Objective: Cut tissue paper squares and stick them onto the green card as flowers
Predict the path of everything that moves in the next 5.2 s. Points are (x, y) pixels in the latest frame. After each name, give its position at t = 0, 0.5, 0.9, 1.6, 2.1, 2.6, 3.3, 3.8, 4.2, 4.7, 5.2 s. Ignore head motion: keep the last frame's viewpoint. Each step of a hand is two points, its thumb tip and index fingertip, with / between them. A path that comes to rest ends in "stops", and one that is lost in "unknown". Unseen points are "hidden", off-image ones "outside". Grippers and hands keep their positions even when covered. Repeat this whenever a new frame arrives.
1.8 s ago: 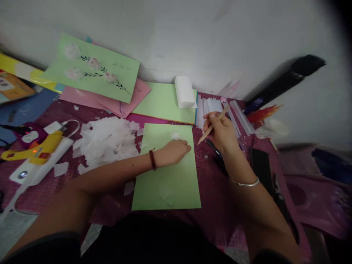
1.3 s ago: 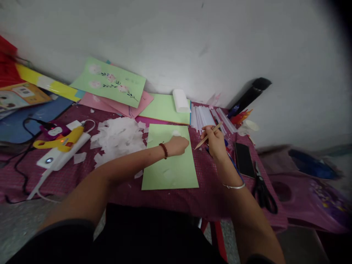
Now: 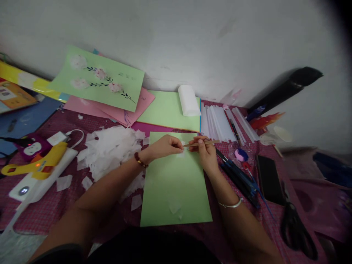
wooden stick: (202, 144) (212, 147) (199, 149) (201, 149) (211, 147) (204, 151) (202, 149) (199, 152) (201, 150) (200, 153) (193, 153)
white tissue square: (175, 208) (175, 208) (175, 208) (175, 208) (176, 184) (176, 160) (173, 150) (172, 142) (179, 148) (181, 147) hidden
left hand: (181, 151)/(181, 152) (180, 147)/(181, 148) (181, 147)/(183, 148) (176, 178)/(179, 181) (178, 196)/(177, 201) (171, 159)/(171, 160) (170, 148)/(170, 148) (166, 144)/(167, 144) (177, 149)/(178, 147) (177, 147)/(178, 145) (155, 129)/(155, 131)
right hand: (199, 139)/(195, 140) (212, 141)/(205, 142) (196, 146)/(191, 146) (199, 144)/(192, 145) (212, 140)/(205, 143) (202, 146)/(196, 147) (200, 145)/(193, 147) (196, 148)/(188, 149) (198, 146)/(191, 147) (197, 149)/(190, 150) (189, 151)/(183, 151)

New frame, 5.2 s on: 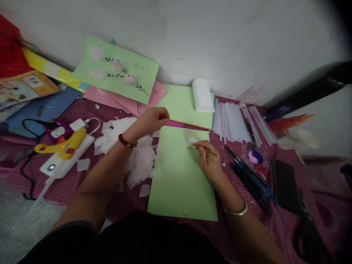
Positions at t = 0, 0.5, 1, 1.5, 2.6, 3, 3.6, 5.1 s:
wooden stick: (205, 150) (217, 147) (215, 146) (214, 144) (211, 148) (215, 140) (212, 147) (225, 144)
white tissue square: hidden hidden (190, 140) (184, 136) (184, 137) (193, 141) (193, 143) hidden
left hand: (168, 122)/(168, 124) (154, 134)/(155, 137) (184, 137)/(186, 138) (180, 137)/(180, 136) (179, 137)/(179, 138) (187, 143)/(189, 144) (188, 140)/(191, 141) (172, 132)/(169, 135)
right hand: (201, 147)/(194, 146) (214, 142)/(207, 143) (216, 140)/(209, 142) (213, 139)/(207, 141) (206, 146)/(200, 146) (216, 135)/(210, 138) (210, 143)/(204, 145) (227, 139)/(217, 142)

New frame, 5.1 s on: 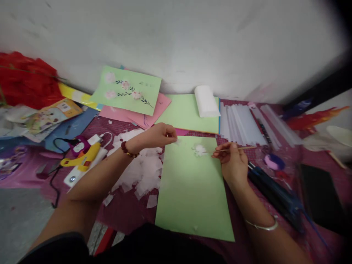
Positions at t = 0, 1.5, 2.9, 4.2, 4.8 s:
wooden stick: (232, 150) (222, 150) (221, 154) (232, 151) (218, 154)
white tissue square: (178, 141) (193, 142) (201, 150) hidden hidden
white tissue square: hidden hidden hidden (172, 131) (194, 147)
left hand: (174, 141)/(173, 144) (187, 141)/(187, 146) (199, 145)/(197, 148) (168, 133)/(169, 135) (192, 148)/(192, 149)
right hand: (234, 144)/(224, 148) (223, 144)/(216, 149) (217, 150)/(210, 155) (231, 145)/(223, 149) (211, 151)/(209, 151)

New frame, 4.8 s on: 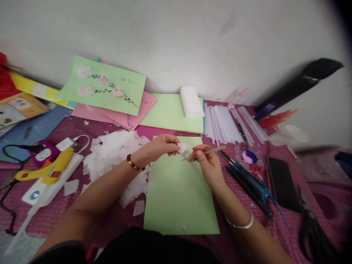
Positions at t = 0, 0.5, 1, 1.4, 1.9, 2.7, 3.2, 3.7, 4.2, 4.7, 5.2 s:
wooden stick: (204, 153) (211, 152) (207, 157) (208, 155) (210, 154) (200, 159) (212, 155) (207, 156) (207, 152) stops
white tissue square: (181, 148) (182, 142) (177, 143) (176, 146) (187, 151) hidden hidden hidden hidden hidden hidden
white tissue square: hidden hidden hidden hidden hidden hidden (148, 145) (173, 151) (177, 153) (174, 151) (175, 151)
left hand: (179, 149)/(179, 150) (180, 142)/(178, 144) (175, 144)/(174, 143) (175, 146)/(175, 147) (183, 151)/(185, 152) (167, 132)/(167, 133) (144, 148)/(147, 144) (168, 150)/(167, 149) (172, 153)/(175, 154) (171, 150)/(173, 150) (172, 150)/(174, 150)
right hand: (197, 151)/(196, 151) (204, 148)/(202, 151) (201, 154)/(197, 155) (202, 151)/(197, 151) (207, 150)/(202, 151) (195, 156)/(189, 156) (206, 150)/(201, 152) (202, 152)/(197, 154) (204, 148)/(199, 150) (204, 148)/(201, 149) (205, 146)/(202, 148)

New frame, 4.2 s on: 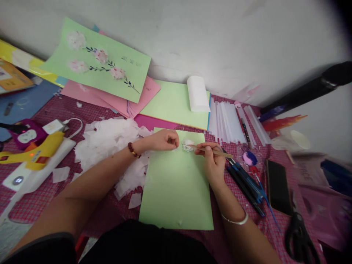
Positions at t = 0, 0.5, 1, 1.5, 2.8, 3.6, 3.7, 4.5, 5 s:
wooden stick: (210, 150) (211, 151) (212, 149) (218, 151) (216, 150) (214, 149) (214, 149) (215, 152) (228, 151)
white tissue square: (178, 148) (175, 146) (176, 146) (188, 146) hidden hidden hidden hidden hidden
white tissue square: hidden hidden hidden hidden (153, 134) (179, 151) (180, 152) (183, 149) (193, 148)
left hand: (173, 147)/(175, 148) (171, 144)/(174, 144) (173, 144)/(175, 144) (182, 145)/(185, 144) (153, 132)/(151, 133) (178, 150)/(179, 151) (179, 151)/(180, 153) (183, 146)/(181, 148) (189, 146)/(189, 148)
right hand: (208, 146)/(202, 147) (208, 145)/(204, 147) (209, 143)/(205, 146) (217, 145)/(211, 147) (217, 145)/(210, 146) (215, 143)/(209, 145) (215, 142)/(209, 144) (213, 147)/(207, 148) (227, 145)/(219, 147)

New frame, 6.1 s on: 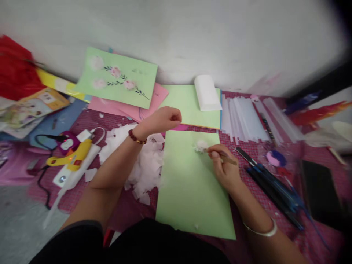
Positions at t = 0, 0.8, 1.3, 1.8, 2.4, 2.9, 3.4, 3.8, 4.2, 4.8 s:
wooden stick: (220, 156) (237, 149) (233, 151) (212, 160) (208, 161) (212, 160) (246, 153) (222, 160) (222, 156) (228, 161)
white tissue square: hidden (162, 139) (182, 141) (193, 151) (190, 153) (197, 155) (184, 125) (182, 129) (180, 136) (201, 146)
left hand: (176, 123)/(177, 126) (164, 136)/(162, 136) (184, 135)/(181, 136) (198, 146)/(193, 147) (197, 147)/(192, 147) (182, 137)/(183, 136) (185, 127)/(180, 127) (181, 129)/(179, 129) (181, 135)/(181, 135) (194, 147)/(197, 145)
right hand: (213, 152)/(207, 153) (235, 143)/(228, 145) (233, 144)/(225, 146) (205, 151)/(202, 150) (197, 157)/(198, 154) (202, 156)/(205, 160) (239, 146)/(238, 147) (214, 154)/(210, 152) (216, 151)/(211, 150) (222, 154)/(217, 153)

